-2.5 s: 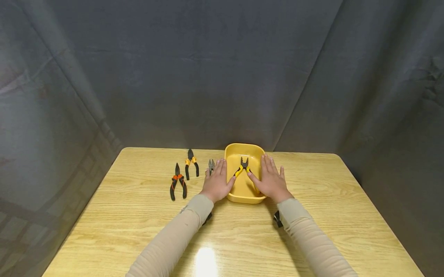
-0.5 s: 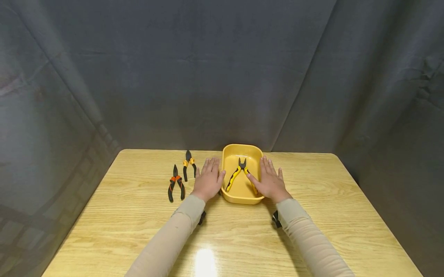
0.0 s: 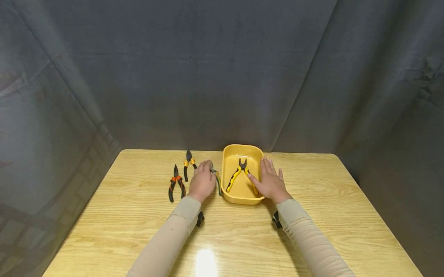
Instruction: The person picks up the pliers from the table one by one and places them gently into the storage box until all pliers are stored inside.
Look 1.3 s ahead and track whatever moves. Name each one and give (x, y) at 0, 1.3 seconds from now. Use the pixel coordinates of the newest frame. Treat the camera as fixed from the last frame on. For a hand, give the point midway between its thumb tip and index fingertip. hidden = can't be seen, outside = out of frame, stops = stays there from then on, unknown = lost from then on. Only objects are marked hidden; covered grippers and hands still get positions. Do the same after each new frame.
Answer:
left hand: (213, 167) (208, 183)

